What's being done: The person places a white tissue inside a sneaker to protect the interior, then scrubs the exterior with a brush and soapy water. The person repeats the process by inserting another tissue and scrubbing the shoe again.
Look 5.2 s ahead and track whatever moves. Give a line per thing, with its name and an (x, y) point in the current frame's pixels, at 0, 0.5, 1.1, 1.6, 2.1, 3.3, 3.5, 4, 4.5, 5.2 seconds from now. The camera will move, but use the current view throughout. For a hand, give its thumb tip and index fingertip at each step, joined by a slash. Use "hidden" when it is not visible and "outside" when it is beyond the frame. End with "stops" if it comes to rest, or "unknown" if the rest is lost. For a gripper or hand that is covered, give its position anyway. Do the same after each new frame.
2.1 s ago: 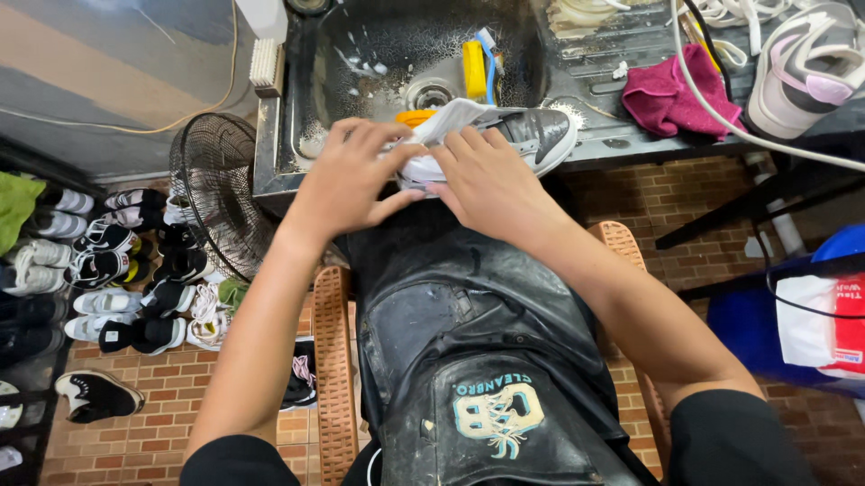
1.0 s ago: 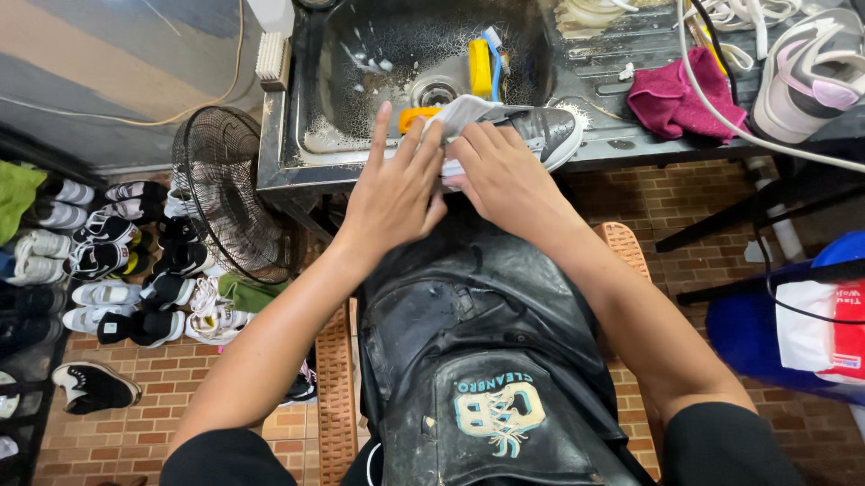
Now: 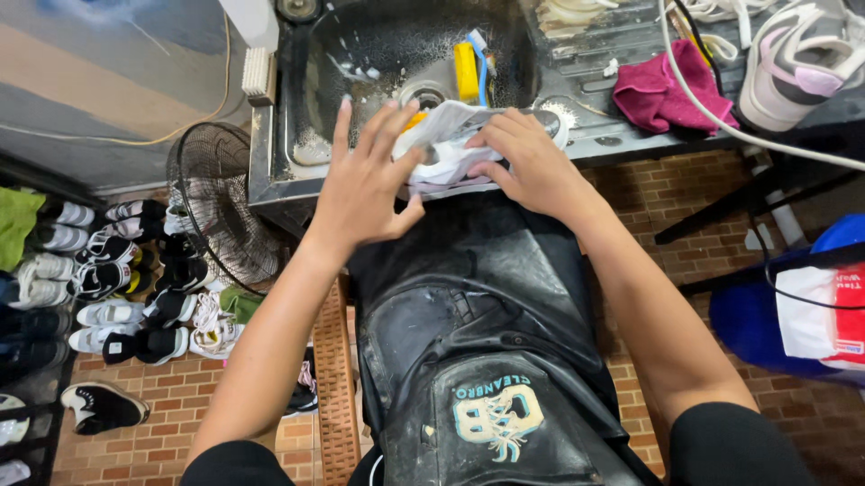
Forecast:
white and dark gray sneaker with pink swoosh: (473, 146) (469, 145) (469, 142) (469, 141) (469, 145) (408, 66) (434, 70) (428, 90) (431, 97) (427, 85)
white toothbrush: hidden hidden hidden hidden hidden outside outside outside (474, 2) outside
left hand: (423, 208)/(421, 158) (417, 206)/(411, 167) (459, 206)/(432, 167) (464, 209)/(428, 170) (427, 192)/(381, 124) outside/(390, 26) outside/(423, 37) (405, 23)/(425, 53) (406, 34)/(425, 59) (414, 11)/(432, 44)
right hand: (468, 177)/(472, 154) (465, 177)/(456, 152) (464, 178)/(467, 161) (466, 177)/(469, 163) (465, 177)/(467, 159) outside outside outside (507, 24)/(508, 37) outside

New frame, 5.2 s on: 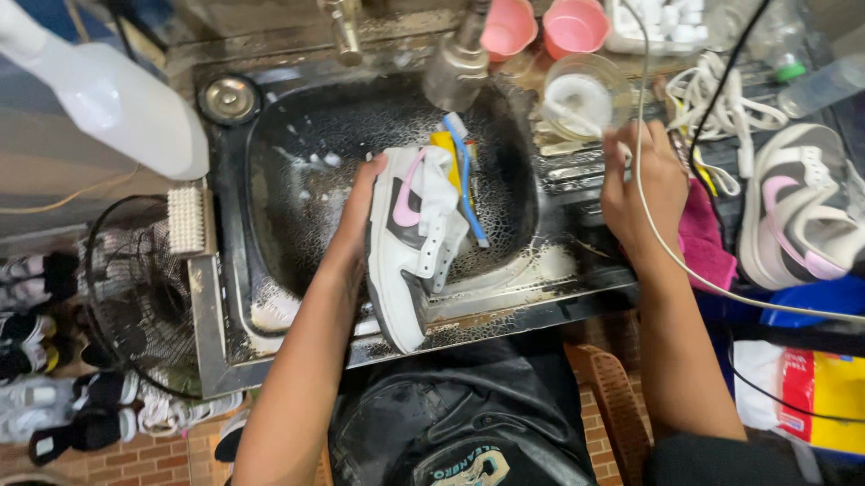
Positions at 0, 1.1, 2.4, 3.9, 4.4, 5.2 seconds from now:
white and dark gray sneaker with pink swoosh: (411, 243) (417, 253) (413, 252) (426, 252) (431, 267) (416, 268)
white toothbrush: (587, 124) (595, 120) (485, 224) (524, 170) (611, 115) (536, 191)
left hand: (392, 163)/(412, 180) (407, 174)/(411, 188) (403, 173)/(409, 185) (414, 178)/(435, 175) (400, 201)/(449, 170) (379, 185)/(425, 162)
right hand: (612, 153)/(612, 157) (632, 138)/(630, 144) (523, 237)/(519, 250) (555, 213)/(550, 217) (638, 143)/(638, 146) (571, 242)/(559, 233)

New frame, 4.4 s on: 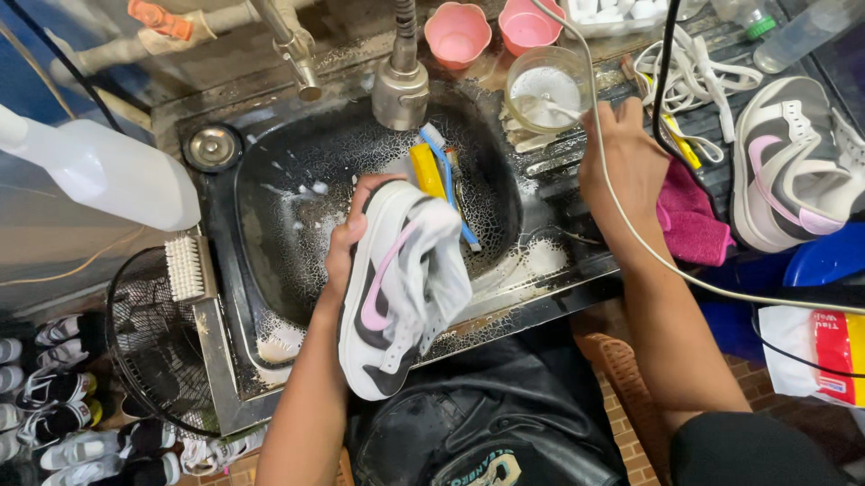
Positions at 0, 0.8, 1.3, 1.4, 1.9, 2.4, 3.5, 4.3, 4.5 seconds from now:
white and dark gray sneaker with pink swoosh: (400, 286) (392, 288) (397, 275) (395, 273) (392, 265) (358, 235) (368, 218) stops
white toothbrush: (562, 109) (487, 199) (550, 115) (492, 158) (482, 149) (559, 107) (514, 147) (432, 220) (423, 225)
left hand: (358, 229)/(407, 190) (341, 215)/(387, 185) (362, 188)/(395, 192) (364, 192)/(396, 196) (353, 194)/(384, 191) (299, 253)/(307, 234) (377, 272)/(322, 252) (377, 272)/(330, 260) (377, 274)/(331, 261)
right hand: (595, 131)/(597, 135) (537, 241)/(525, 233) (580, 151)/(584, 150) (538, 186)/(536, 189) (527, 184)/(518, 186) (590, 138)/(584, 131) (558, 186)/(558, 181) (472, 251)/(462, 241) (460, 248)/(454, 241)

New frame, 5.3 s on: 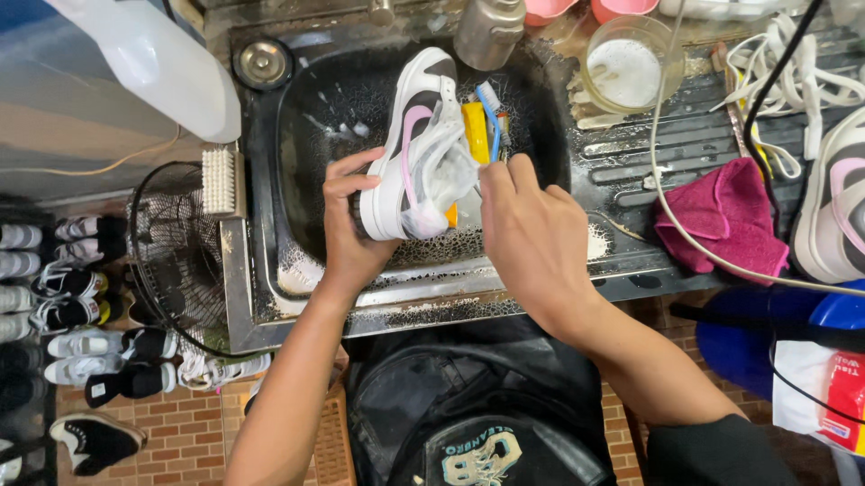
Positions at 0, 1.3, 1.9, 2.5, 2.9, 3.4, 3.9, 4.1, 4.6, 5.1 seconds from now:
white and dark gray sneaker with pink swoosh: (419, 151) (416, 150) (407, 140) (414, 144) (407, 142) (384, 131) (410, 139) (407, 140) (406, 138) (424, 152)
white toothbrush: (473, 182) (481, 187) (650, 86) (484, 210) (472, 219) (492, 184) (647, 88) (563, 148) (452, 236) (437, 261)
left hand: (417, 221)/(374, 195) (418, 219)/(367, 202) (408, 212)/(350, 188) (418, 211)/(361, 199) (416, 214)/(352, 201) (398, 208)/(315, 186) (406, 225)/(343, 194) (409, 225)/(340, 198) (415, 217)/(339, 199) (412, 218)/(351, 200)
right hand: (501, 190)/(497, 185) (516, 224)/(503, 215) (679, 125)/(678, 122) (527, 247)/(518, 235) (514, 250)/(504, 244) (559, 227)/(544, 221) (675, 128)/(674, 124) (619, 184)/(614, 186) (500, 263)/(482, 258) (483, 306)/(472, 299)

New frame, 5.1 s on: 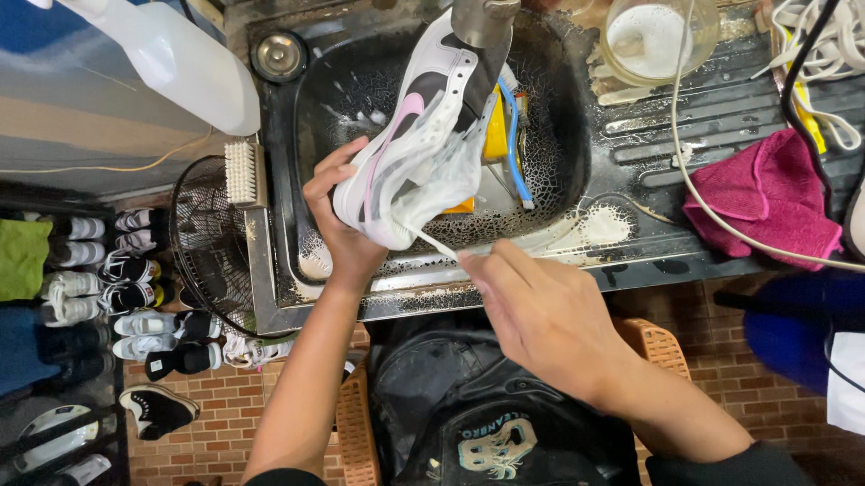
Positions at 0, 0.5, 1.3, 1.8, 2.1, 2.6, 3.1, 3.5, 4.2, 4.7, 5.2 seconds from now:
white and dark gray sneaker with pink swoosh: (422, 132) (431, 136) (441, 136) (430, 134) (436, 136) (430, 137) (436, 134) (445, 130) (446, 132) (430, 134) (428, 136)
white toothbrush: (432, 242) (426, 234) (450, 208) (620, 106) (656, 45) (472, 189) (436, 215) (414, 235) (437, 209) (448, 213) (657, 50)
left hand: (413, 200)/(350, 183) (412, 212)/(359, 177) (424, 203)/(376, 167) (418, 197)/(370, 160) (420, 199)/(375, 163) (418, 193)/(371, 160) (420, 191)/(368, 164) (416, 196)/(362, 169) (425, 206)/(370, 173) (413, 196)/(364, 169) (406, 196)/(376, 168)
right hand: (479, 287)/(469, 280) (471, 265)/(453, 243) (483, 234)/(467, 223) (661, 151)/(650, 142) (700, 81)/(689, 76) (526, 193)/(503, 188) (470, 237)/(469, 231) (449, 274)/(445, 267) (477, 235)/(461, 228) (512, 237)/(493, 220) (689, 90)/(690, 87)

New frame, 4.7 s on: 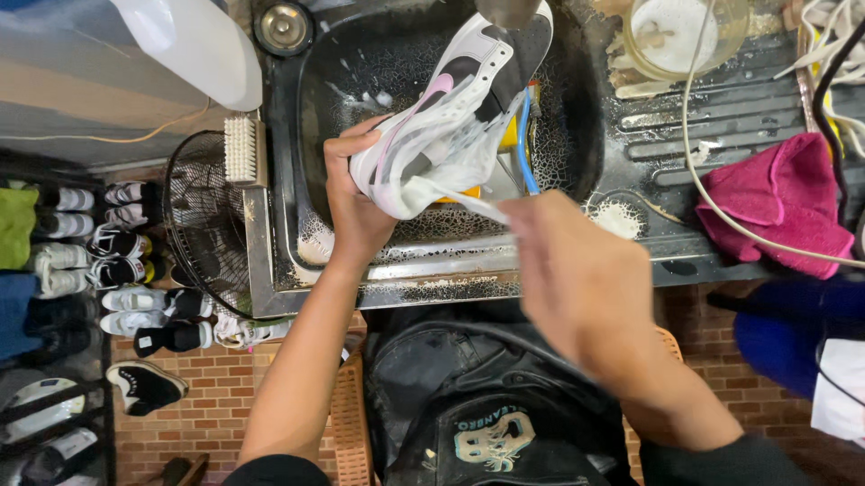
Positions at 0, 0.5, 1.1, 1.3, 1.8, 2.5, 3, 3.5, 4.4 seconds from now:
white and dark gray sneaker with pink swoosh: (449, 116) (446, 118) (428, 107) (426, 103) (435, 110) (427, 110) (455, 109) (465, 106) (465, 112)
white toothbrush: (465, 201) (690, 42) (491, 163) (465, 179) (476, 166) (660, 47) (605, 98) (433, 188) (451, 205)
left hand: (426, 181)/(377, 149) (418, 181)/(390, 149) (410, 167)/(376, 144) (412, 166)/(375, 141) (414, 176)/(388, 148) (427, 184)/(369, 135) (437, 187)/(380, 137) stops
right hand: (531, 230)/(511, 211) (720, 87)/(721, 83) (531, 210)/(519, 206) (517, 221)/(506, 216) (501, 183)/(500, 178) (680, 105)/(681, 93) (648, 174)/(639, 152) (469, 235)/(459, 224) (497, 239)/(494, 231)

